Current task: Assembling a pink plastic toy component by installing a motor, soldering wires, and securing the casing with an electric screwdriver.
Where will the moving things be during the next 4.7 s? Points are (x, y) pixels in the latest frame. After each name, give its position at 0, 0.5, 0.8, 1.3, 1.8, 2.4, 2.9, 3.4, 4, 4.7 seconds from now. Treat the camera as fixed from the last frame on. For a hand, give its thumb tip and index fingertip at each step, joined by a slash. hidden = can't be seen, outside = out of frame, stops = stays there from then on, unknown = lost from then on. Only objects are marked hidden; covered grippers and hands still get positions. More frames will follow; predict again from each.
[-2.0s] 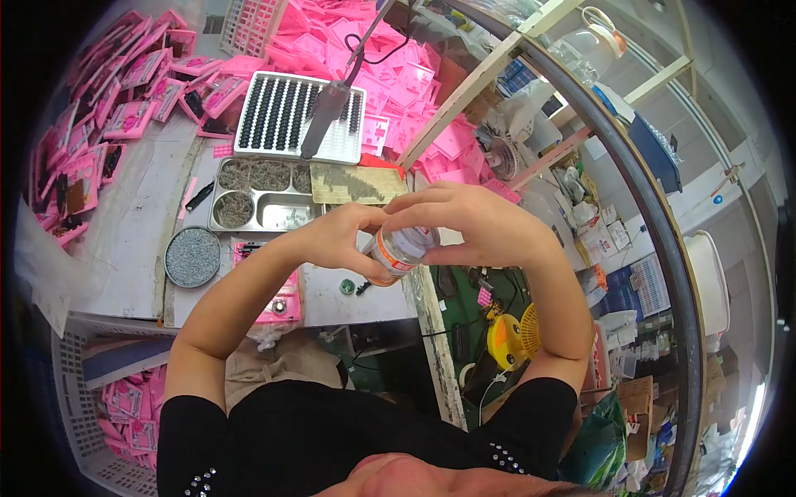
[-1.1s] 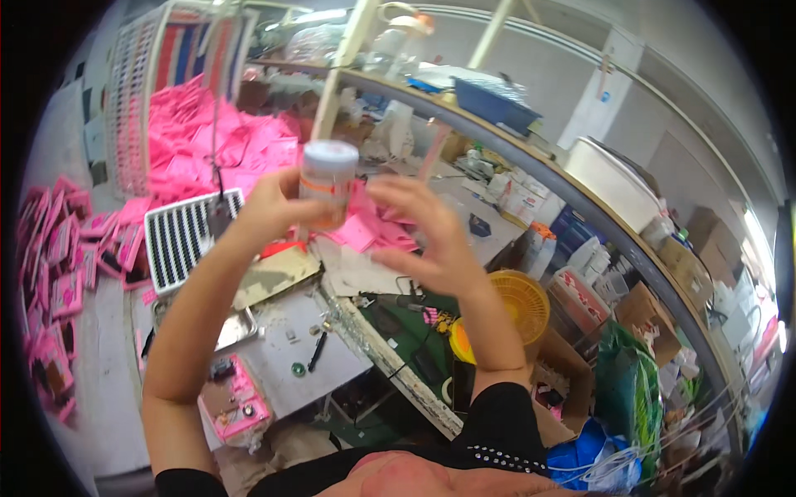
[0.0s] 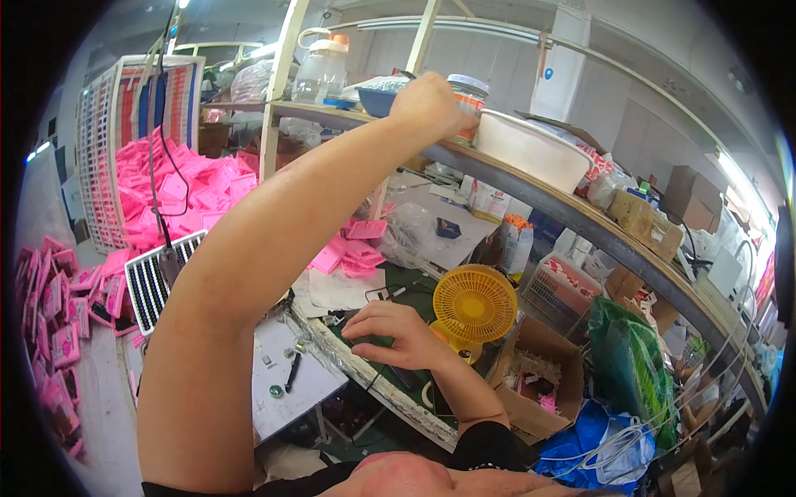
small silver motor: (267, 360) (267, 360) (267, 360) (267, 360) (267, 360) (265, 362) (284, 366) (291, 368) (286, 375) (281, 373)
left hand: (473, 126)/(437, 111) (230, 307)/(232, 288) (192, 439)/(189, 432) (221, 445)/(214, 438) (229, 425)/(223, 412) (250, 375)/(250, 372) (254, 379)/(254, 376) (248, 377)/(249, 374) (231, 427)/(228, 415) (231, 433)/(226, 417)
right hand: (356, 352)/(348, 335) (331, 390)/(323, 383) (291, 406)/(281, 405) (254, 411)/(249, 408) (285, 361)/(282, 356) (270, 370)/(271, 360) (289, 372)/(283, 360) (295, 377)/(290, 363) (291, 386)/(285, 370) (289, 383)/(283, 371)

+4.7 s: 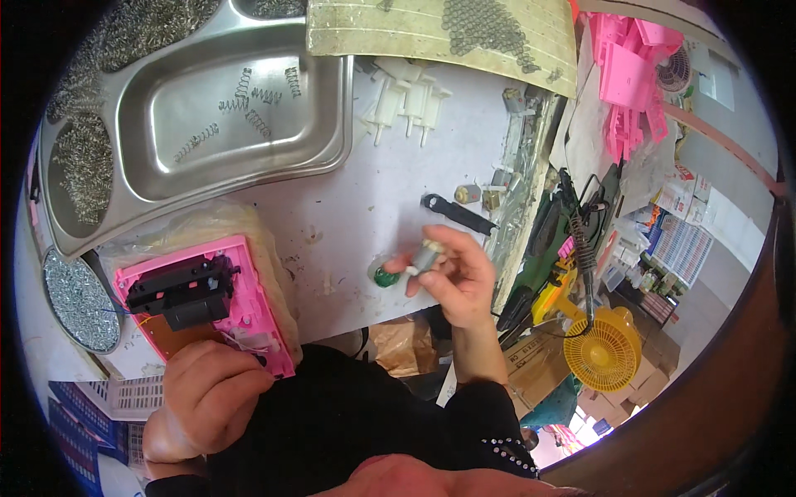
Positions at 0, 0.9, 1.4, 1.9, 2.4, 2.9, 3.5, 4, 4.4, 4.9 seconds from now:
small silver motor: (425, 257) (435, 245) (431, 260) (406, 267) (410, 319) (348, 356) (422, 264) (406, 260) (383, 348) (326, 375)
left hand: (257, 382)/(262, 378) (248, 385)/(251, 376) (251, 385)/(252, 383) (260, 399)/(267, 403) (293, 390)/(300, 392) (332, 368)/(327, 350) (308, 361)/(297, 350) (301, 356)/(291, 349) (308, 362)/(301, 348) (315, 375)/(302, 362)
right hand: (418, 275)/(423, 223) (422, 269)/(429, 215) (425, 275)/(432, 232) (399, 276)/(407, 239) (413, 321)/(392, 275) (361, 352)/(328, 304) (414, 270)/(429, 234) (397, 263)/(405, 231) (382, 345)/(377, 297) (341, 367)/(320, 317)

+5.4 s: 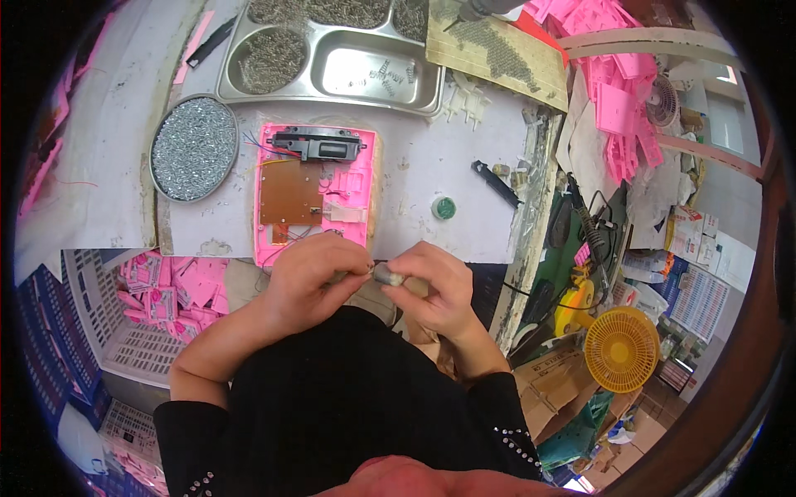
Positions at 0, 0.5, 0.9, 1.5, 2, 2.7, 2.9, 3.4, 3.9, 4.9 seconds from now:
small silver motor: (386, 273) (361, 264) (380, 214) (355, 182) hidden hidden hidden hidden hidden hidden
left hand: (363, 274)/(362, 266) (336, 261)/(337, 254) (279, 176)/(278, 137) (288, 188)/(285, 179) (284, 208)/(281, 201) (288, 202)/(283, 193) (292, 204)/(289, 191) (288, 209)/(275, 184) (319, 176)/(320, 150) (294, 190)/(292, 181)
right hand: (382, 288)/(388, 264) (365, 271)/(365, 250) (381, 228)/(384, 203) (362, 194)/(361, 172) (317, 172)/(313, 155) (333, 189)/(330, 180) (328, 190)/(324, 179) (333, 180)/(329, 167) (340, 182)/(343, 171) (325, 175)/(329, 167)

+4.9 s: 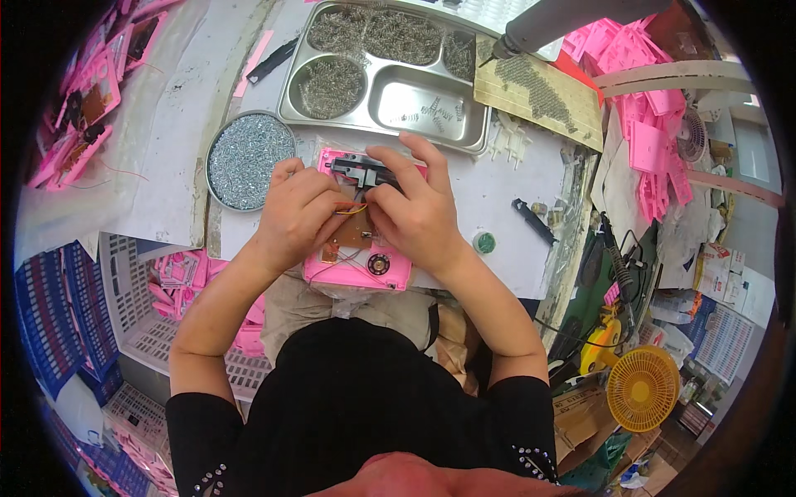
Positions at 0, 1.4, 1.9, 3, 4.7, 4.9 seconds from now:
left hand: (346, 213)/(345, 205) (352, 223)/(358, 211) (356, 229)/(364, 215) (336, 215)/(339, 204) (322, 202)/(322, 185) (378, 221)/(394, 194)
right hand: (376, 202)/(381, 196) (377, 199)/(376, 188) (373, 215)/(374, 207) (361, 201)/(363, 187) (399, 210)/(405, 203) (394, 215)/(401, 208)

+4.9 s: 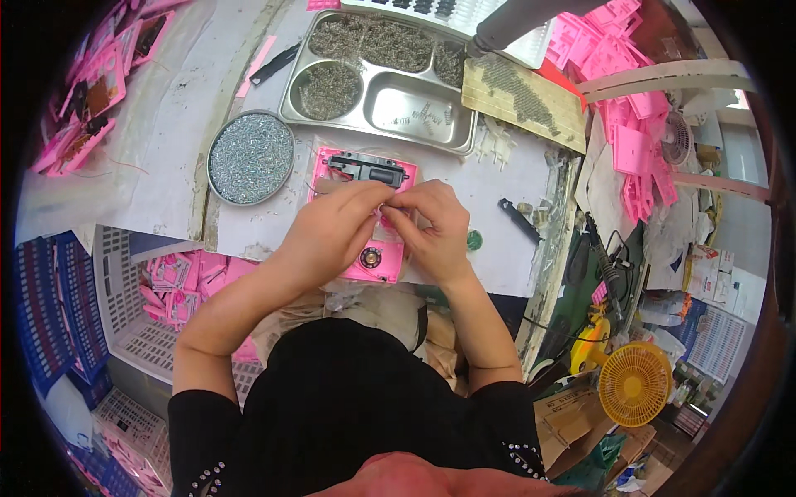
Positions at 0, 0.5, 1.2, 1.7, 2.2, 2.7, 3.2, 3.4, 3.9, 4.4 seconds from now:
black soldering iron: (602, 261) (602, 261) (602, 261) (602, 267) (453, 224) (421, 201) (472, 280) (462, 279) stops
left hand: (372, 216)/(387, 190) (376, 209)/(385, 198) (348, 202)/(347, 199) (370, 215)/(375, 206) (374, 212)/(374, 206) (376, 212)/(373, 209) (378, 220)/(380, 212) stops
right hand: (387, 211)/(394, 204) (396, 209)/(402, 200) (472, 262)/(479, 244) (614, 299)/(614, 301) (410, 243)/(445, 195) (392, 216)/(411, 183) (451, 281)/(465, 260) (440, 284)/(453, 268) stops

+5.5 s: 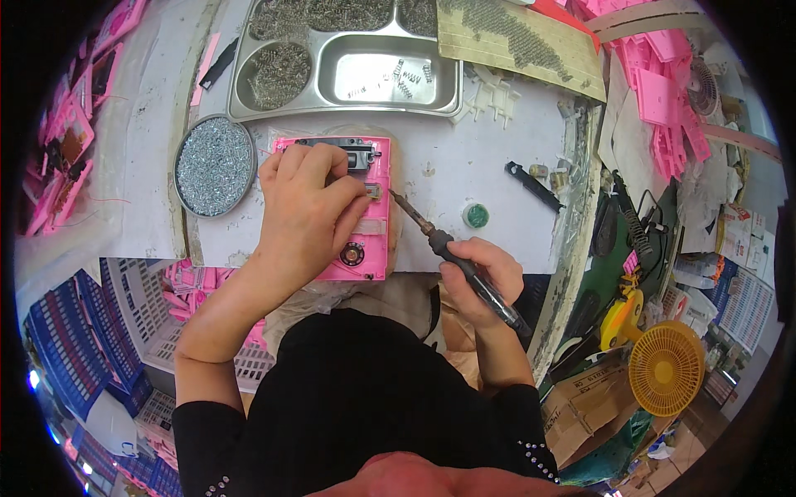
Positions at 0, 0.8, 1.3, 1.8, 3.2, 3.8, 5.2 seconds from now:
black soldering iron: (463, 263) (454, 261) (457, 264) (462, 262) (468, 245) (360, 172) (429, 260)
left hand: (357, 203)/(354, 192) (361, 196)/(359, 187) (363, 197)/(360, 188) (366, 206)/(364, 184) (292, 181)/(286, 171) (322, 185)/(327, 173) (326, 183)/(322, 181)
right hand: (440, 265)/(451, 244) (429, 260)/(441, 242) (433, 263)/(447, 244) (438, 262)/(451, 243) (443, 244)/(460, 221) (332, 187)/(331, 131) (398, 256)/(414, 236)

